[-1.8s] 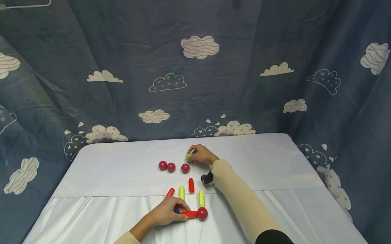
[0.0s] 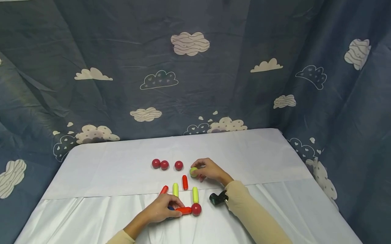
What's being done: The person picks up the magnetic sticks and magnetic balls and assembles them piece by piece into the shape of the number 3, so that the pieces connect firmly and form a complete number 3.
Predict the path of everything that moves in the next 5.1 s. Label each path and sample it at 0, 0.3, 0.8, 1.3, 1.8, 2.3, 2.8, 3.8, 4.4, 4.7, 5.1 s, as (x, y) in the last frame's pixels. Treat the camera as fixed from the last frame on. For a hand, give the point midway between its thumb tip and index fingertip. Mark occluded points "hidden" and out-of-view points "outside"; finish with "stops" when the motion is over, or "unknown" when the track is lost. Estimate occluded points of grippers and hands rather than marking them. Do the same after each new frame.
green magnetic ball: (194, 172) (194, 175) (195, 179) (195, 181) stops
red magnetic stick: (185, 182) (185, 182) (185, 182) (185, 182) (185, 182) (185, 182) (185, 182) (185, 182) (184, 179) (187, 173) (190, 166)
right hand: (197, 170) (197, 173) (198, 177) (197, 180) (197, 181) (196, 181) (193, 179) (189, 182) (189, 179) (191, 173) (195, 165)

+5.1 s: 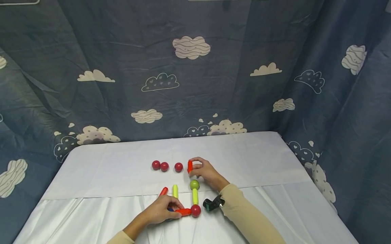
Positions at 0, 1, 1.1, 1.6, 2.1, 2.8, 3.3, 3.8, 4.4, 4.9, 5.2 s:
right hand: (195, 166) (198, 164) (199, 165) (197, 168) (197, 169) (196, 169) (196, 166) (189, 164) (183, 166) stops

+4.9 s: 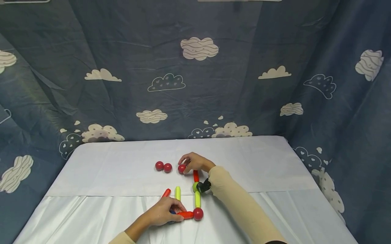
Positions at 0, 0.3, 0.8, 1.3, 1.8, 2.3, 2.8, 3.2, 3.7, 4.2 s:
red magnetic ball: (182, 169) (182, 169) (182, 166) (186, 159) (195, 159) (196, 162) (196, 164) stops
right hand: (187, 168) (187, 169) (188, 166) (191, 158) (198, 156) (199, 160) (199, 162) stops

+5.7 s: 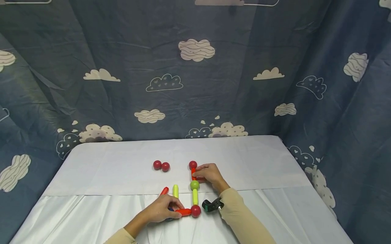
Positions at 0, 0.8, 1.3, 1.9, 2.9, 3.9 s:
left hand: (189, 212) (189, 212) (188, 210) (177, 193) (172, 192) (171, 189)

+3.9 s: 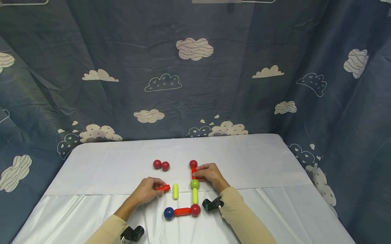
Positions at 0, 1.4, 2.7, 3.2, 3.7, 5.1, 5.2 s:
red magnetic stick: (163, 189) (179, 167) (183, 165) stops
left hand: (171, 189) (185, 167) (189, 166) (189, 166) (185, 164) (174, 165) (175, 165)

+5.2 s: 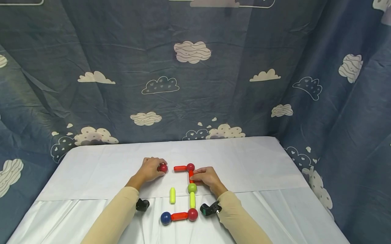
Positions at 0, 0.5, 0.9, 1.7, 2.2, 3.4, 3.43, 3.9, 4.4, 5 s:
left hand: (172, 168) (174, 169) (176, 169) (178, 170) (177, 170) (180, 189) (180, 190) (180, 196) (179, 195) (180, 191)

